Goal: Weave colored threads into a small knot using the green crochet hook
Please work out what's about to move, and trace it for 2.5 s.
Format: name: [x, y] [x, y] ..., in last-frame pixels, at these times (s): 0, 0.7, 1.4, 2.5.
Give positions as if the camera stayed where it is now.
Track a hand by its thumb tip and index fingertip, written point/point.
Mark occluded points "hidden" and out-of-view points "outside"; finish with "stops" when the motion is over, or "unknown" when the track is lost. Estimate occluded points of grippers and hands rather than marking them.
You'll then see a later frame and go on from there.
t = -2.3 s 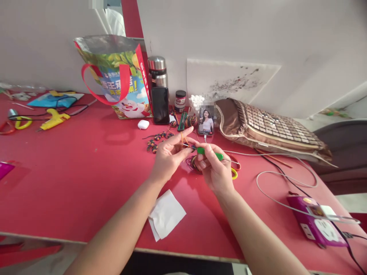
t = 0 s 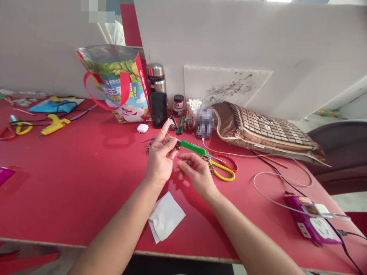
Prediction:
green crochet hook: [193, 147] [195, 157] [204, 157] [205, 157]
colored threads with small woven knot: [177, 145] [182, 150] [190, 154] [190, 155]
left hand: [180, 137]/[168, 116] [186, 142]/[183, 128] [192, 150]/[188, 130] [192, 151]/[190, 131]
right hand: [176, 161]/[178, 161] [185, 163]/[191, 145] [200, 154]/[194, 149] [200, 153]/[195, 149]

